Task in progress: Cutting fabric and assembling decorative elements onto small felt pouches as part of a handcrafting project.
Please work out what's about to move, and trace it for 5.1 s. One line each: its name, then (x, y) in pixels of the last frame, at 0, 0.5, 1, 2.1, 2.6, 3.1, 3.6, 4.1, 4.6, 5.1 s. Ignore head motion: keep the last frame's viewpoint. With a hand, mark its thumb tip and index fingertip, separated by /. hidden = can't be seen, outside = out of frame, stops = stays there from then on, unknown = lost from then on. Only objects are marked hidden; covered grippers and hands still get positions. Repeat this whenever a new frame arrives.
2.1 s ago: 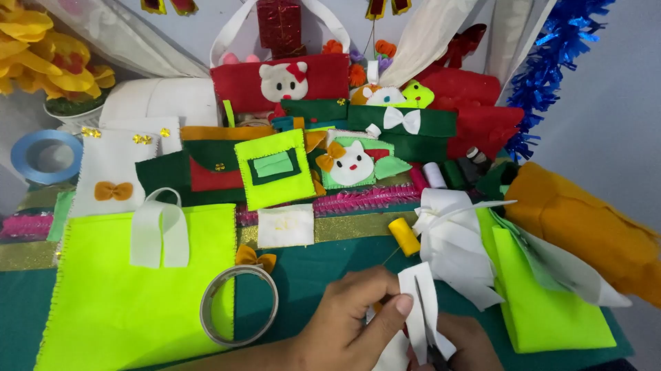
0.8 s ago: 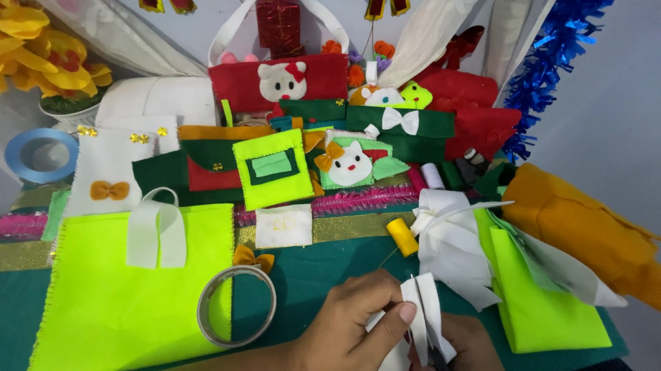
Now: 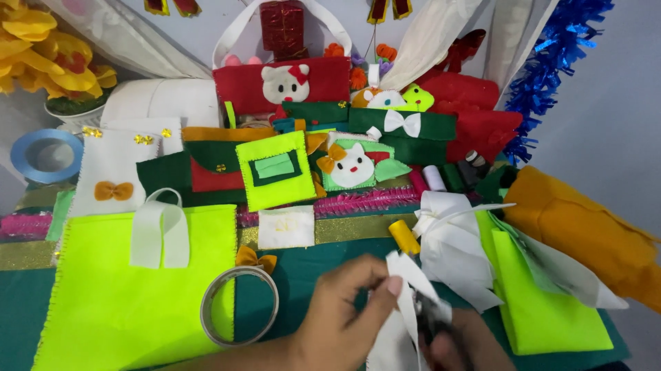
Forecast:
black-handled scissors: (429, 317) (475, 283) (478, 317) (538, 318) (366, 370) (352, 367) (403, 349) (429, 315) (415, 324) (437, 320)
long white felt strip: (403, 294) (380, 265) (364, 242) (371, 216) (422, 215) (409, 152) (393, 175) (365, 243) (353, 234) (365, 243)
white felt offcut: (426, 285) (449, 239) hidden hidden hidden hidden hidden hidden hidden hidden
left hand: (398, 281)/(393, 293) (374, 252)/(361, 218) (380, 260)/(369, 209) (368, 275)/(377, 209) (430, 216)/(417, 175) (403, 147)/(394, 115) (397, 193)/(402, 154) (374, 250)/(375, 232) (360, 241)/(360, 227) (376, 278)/(375, 230)
right hand: (440, 336)/(420, 326) (515, 254)/(423, 273) (457, 303)/(445, 296) (474, 309)/(449, 286) outside/(334, 356) outside (386, 305)/(387, 339) (402, 343)/(414, 324) (425, 363)/(428, 348) (437, 354)/(422, 341)

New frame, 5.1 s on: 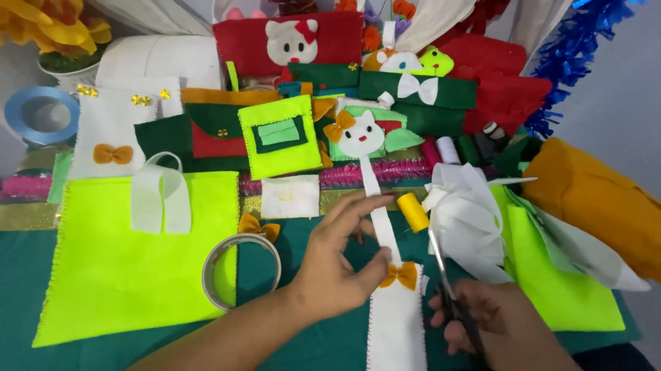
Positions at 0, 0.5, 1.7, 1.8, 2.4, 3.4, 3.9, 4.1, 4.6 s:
black-handled scissors: (448, 294) (421, 311) (419, 305) stops
long white felt strip: (380, 212) (385, 206) (387, 211) (389, 212) stops
left hand: (390, 249)/(391, 199) (398, 247)/(386, 196) (398, 251)/(377, 188) (401, 253)/(381, 187) (413, 265)/(390, 189) (411, 263)/(386, 186) (411, 265)/(385, 185) (410, 265)/(383, 185) (397, 248)/(390, 195)
right hand: (447, 327)/(432, 314) (409, 337)/(413, 342) (421, 329)/(403, 325) (415, 334)/(404, 330) (417, 328)/(398, 324) (409, 320)/(399, 322) (403, 329)/(406, 328) stops

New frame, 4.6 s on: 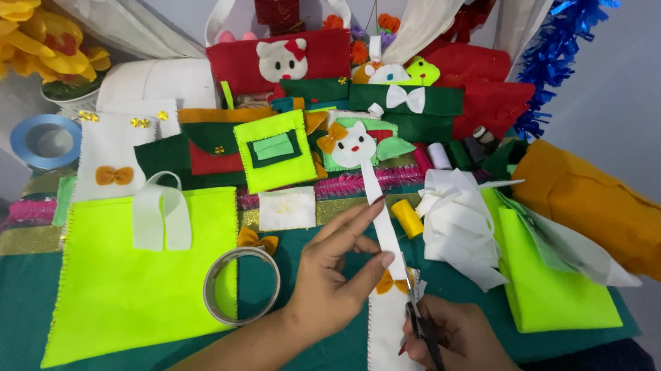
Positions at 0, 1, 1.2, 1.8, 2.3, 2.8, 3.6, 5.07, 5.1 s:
long white felt strip: (383, 221) (392, 231) (392, 231) (390, 229) (398, 239) (396, 236) (401, 243) stops
left hand: (389, 256)/(379, 204) (403, 269)/(390, 208) (402, 269)/(389, 207) (402, 266)/(388, 203) (409, 277)/(398, 213) (403, 272)/(393, 213) (408, 279)/(397, 216) stops

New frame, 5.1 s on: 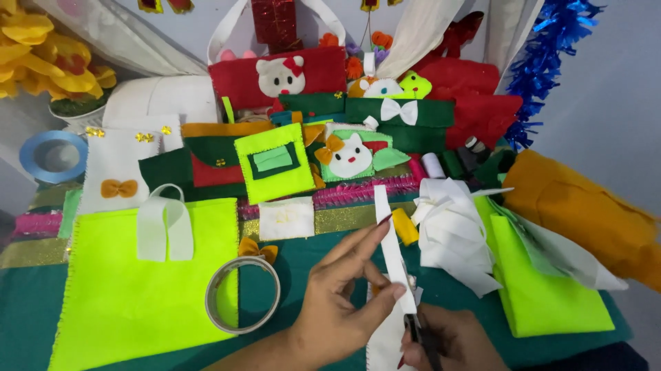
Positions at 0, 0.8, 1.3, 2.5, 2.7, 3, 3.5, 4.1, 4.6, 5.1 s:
black-handled scissors: (414, 323) (425, 330) (426, 334) (435, 340) (438, 342) (438, 340) (428, 327) stops
long white felt strip: (393, 251) (403, 265) (401, 267) (409, 275) (413, 278) (415, 280) (406, 283) (413, 291) (412, 289) (407, 295)
left hand: (402, 281)/(389, 222) (410, 299)/(400, 232) (400, 283)/(399, 240) (409, 294)/(405, 243) (414, 302)/(412, 250) (417, 305)/(414, 252) (407, 291)/(402, 245) (417, 306)/(411, 250) (402, 280)/(385, 257) (404, 279)/(397, 295)
right hand: (402, 341)/(405, 343) (408, 336)/(406, 336) (405, 335)/(404, 341) (413, 338)/(410, 340) (421, 341)/(409, 345) (420, 340)/(410, 340) (422, 347)/(403, 332) (430, 344)/(408, 340) (425, 340)/(400, 333) (407, 347)/(390, 326)

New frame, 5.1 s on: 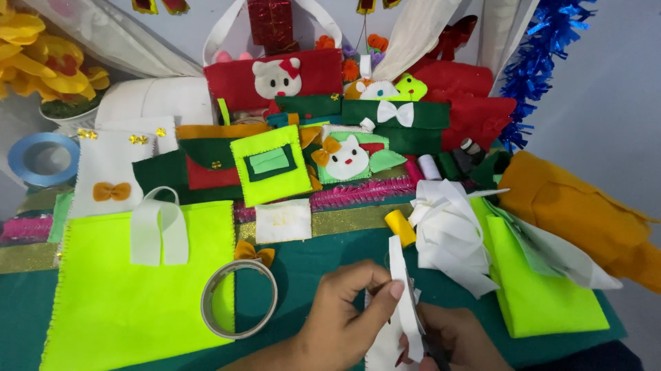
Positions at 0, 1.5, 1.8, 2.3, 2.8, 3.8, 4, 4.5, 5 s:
long white felt strip: (405, 299) (402, 293) (402, 293) (410, 305) (404, 305) (406, 308) (406, 308) (405, 307) (409, 313)
left hand: (401, 283)/(394, 300) (400, 283)/(395, 297) (400, 283)/(395, 297) (409, 295)/(405, 305) (395, 278)/(394, 292) (400, 283)/(400, 295) (400, 284)/(397, 297) (397, 281)/(395, 298) (403, 288)/(400, 302)
right hand: (405, 352)/(388, 331) (401, 346)/(401, 341) (399, 348)/(401, 342) (412, 343)/(390, 331) (407, 344)/(397, 343) (411, 350)/(400, 348) (409, 348)/(399, 345) (398, 344)/(388, 336) (410, 346)/(387, 333)

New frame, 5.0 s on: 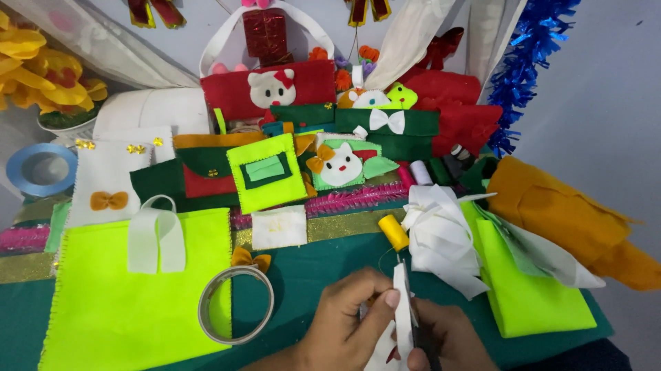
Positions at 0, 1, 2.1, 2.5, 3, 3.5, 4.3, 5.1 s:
black-handled scissors: (416, 328) (414, 323) (465, 257) (417, 271) (407, 260) stops
long white felt strip: (403, 314) (403, 311) (372, 278) (375, 252) (414, 266) (447, 250) (422, 254) (422, 253)
left hand: (397, 290)/(394, 304) (397, 290)/(391, 307) (365, 256)/(373, 252) (385, 274)/(365, 221) (387, 282)/(359, 235) (400, 304)/(387, 261) (399, 308)/(392, 266) (400, 307)/(391, 267)
right hand: (405, 346)/(383, 336) (399, 343)/(399, 342) (453, 281)/(473, 274) (445, 273)/(434, 256) (434, 292)/(439, 281) (441, 279)/(460, 264) (415, 292)/(418, 286) (416, 297)/(416, 291)

